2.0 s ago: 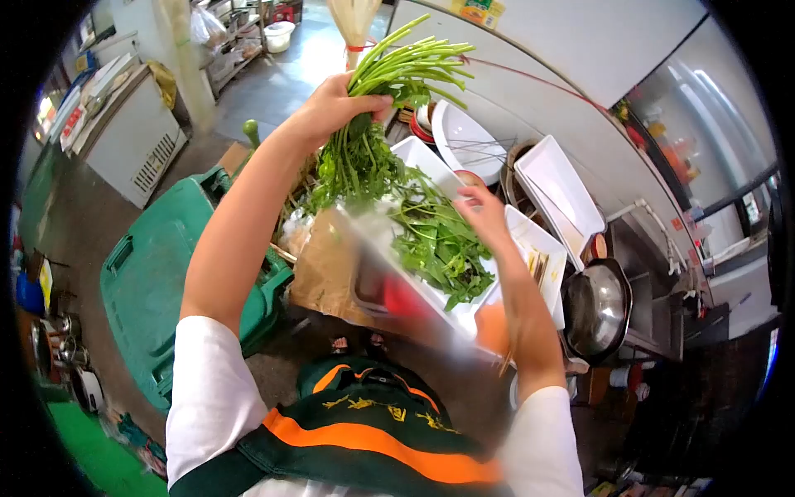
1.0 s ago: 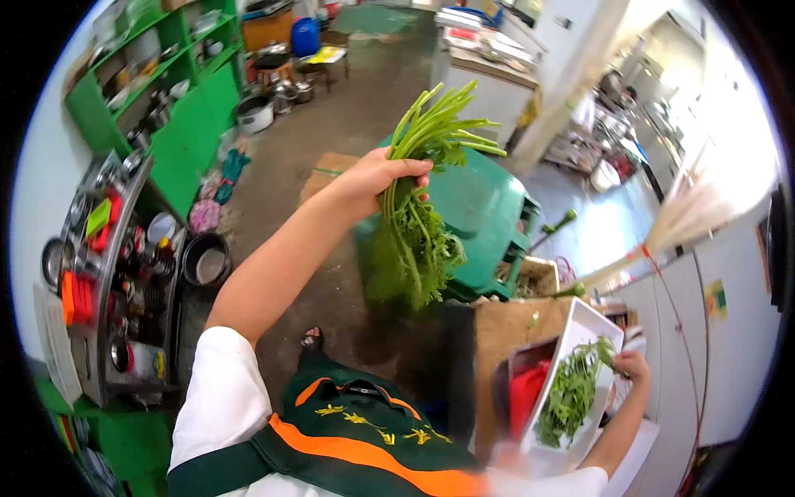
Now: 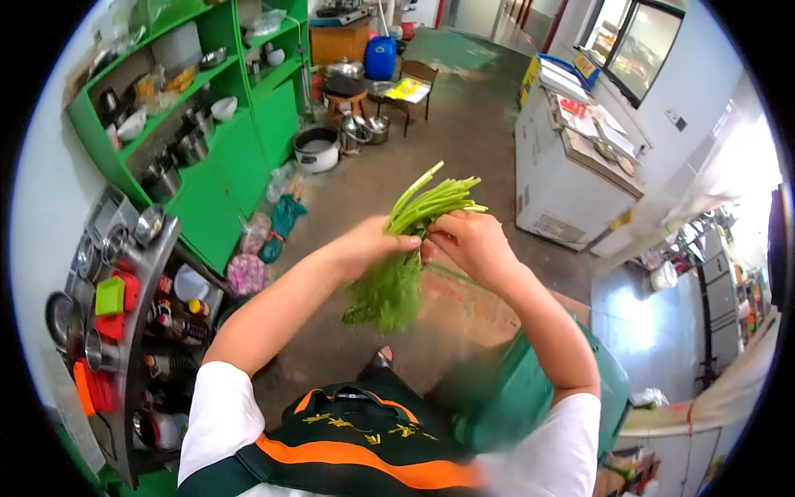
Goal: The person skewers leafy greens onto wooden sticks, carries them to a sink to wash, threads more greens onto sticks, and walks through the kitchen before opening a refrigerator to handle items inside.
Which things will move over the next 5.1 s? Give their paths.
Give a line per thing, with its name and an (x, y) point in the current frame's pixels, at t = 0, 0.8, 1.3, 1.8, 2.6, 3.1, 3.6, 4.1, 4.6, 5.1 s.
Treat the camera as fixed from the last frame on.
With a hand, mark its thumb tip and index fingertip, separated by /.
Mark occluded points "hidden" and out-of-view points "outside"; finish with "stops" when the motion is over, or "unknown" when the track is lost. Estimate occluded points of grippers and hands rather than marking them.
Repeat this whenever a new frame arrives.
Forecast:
bunch of leafy greens: (407, 246) (592, 208) (667, 291) (691, 338) (717, 372) (721, 376) (732, 365) (736, 360) (742, 351) (739, 351)
left hand: (421, 242)/(431, 236) (612, 197)/(623, 193) (602, 208)/(604, 209) (645, 260)/(644, 263) (678, 279)/(676, 278) (715, 304)/(715, 304) (709, 307)/(708, 307) (734, 311)/(734, 310) (729, 327)/(728, 325) (727, 331)/(726, 329)
right hand: (441, 245)/(440, 238) (625, 209)/(622, 201) (691, 298)/(693, 292) (706, 344)/(704, 346) (725, 376)/(725, 376) (728, 380)/(728, 379) (738, 367)/(739, 365) (743, 362)/(743, 359) (748, 353)/(745, 353) (725, 360)/(723, 361)

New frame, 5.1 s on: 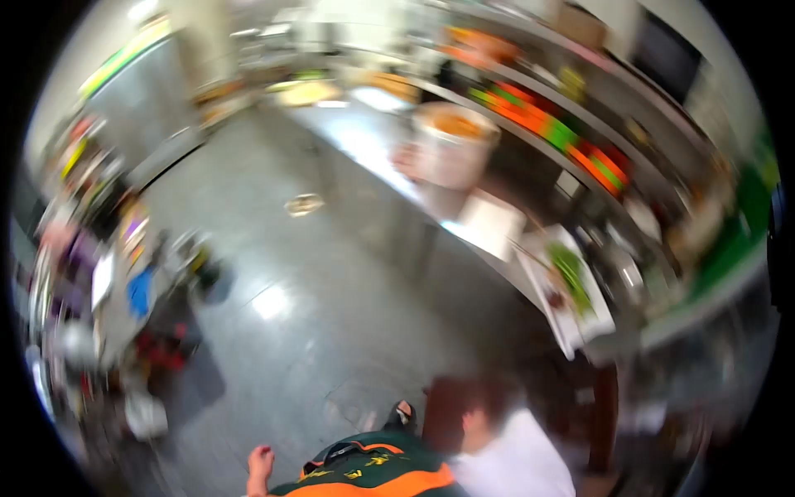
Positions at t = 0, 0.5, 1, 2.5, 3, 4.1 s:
left hand: (269, 454)/(266, 449) outside outside unknown
right hand: (475, 406)/(470, 407) (362, 400)/(367, 397) (212, 420)/(213, 414) unknown

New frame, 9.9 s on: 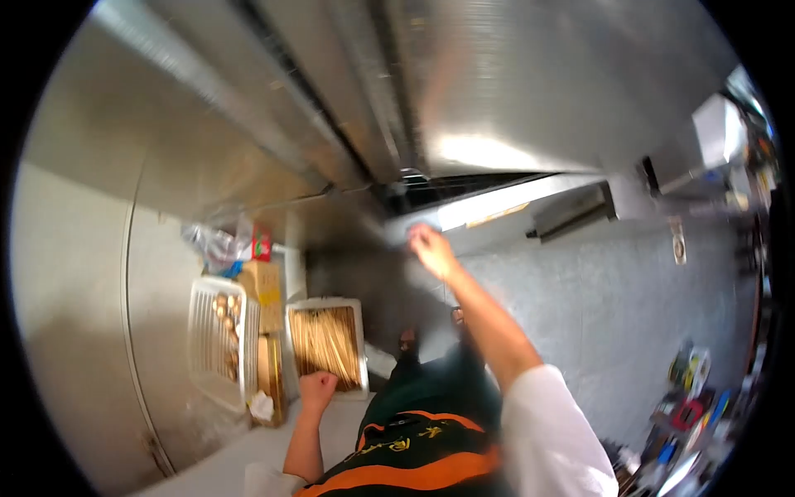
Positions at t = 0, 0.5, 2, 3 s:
stainless steel refrigerator door: (497, 217) (579, 284) (559, 269) (559, 269)
clear plastic bag of pale yellow food: hidden (538, 198) (486, 180) (494, 193)
left hand: (334, 376)/(329, 384) (458, 294)/(448, 294) (487, 203)/(495, 202) (496, 182)/(498, 181)
right hand: (414, 241)/(413, 235) (612, 385)/(608, 384) (472, 291)/(472, 294) (467, 281)/(466, 279)

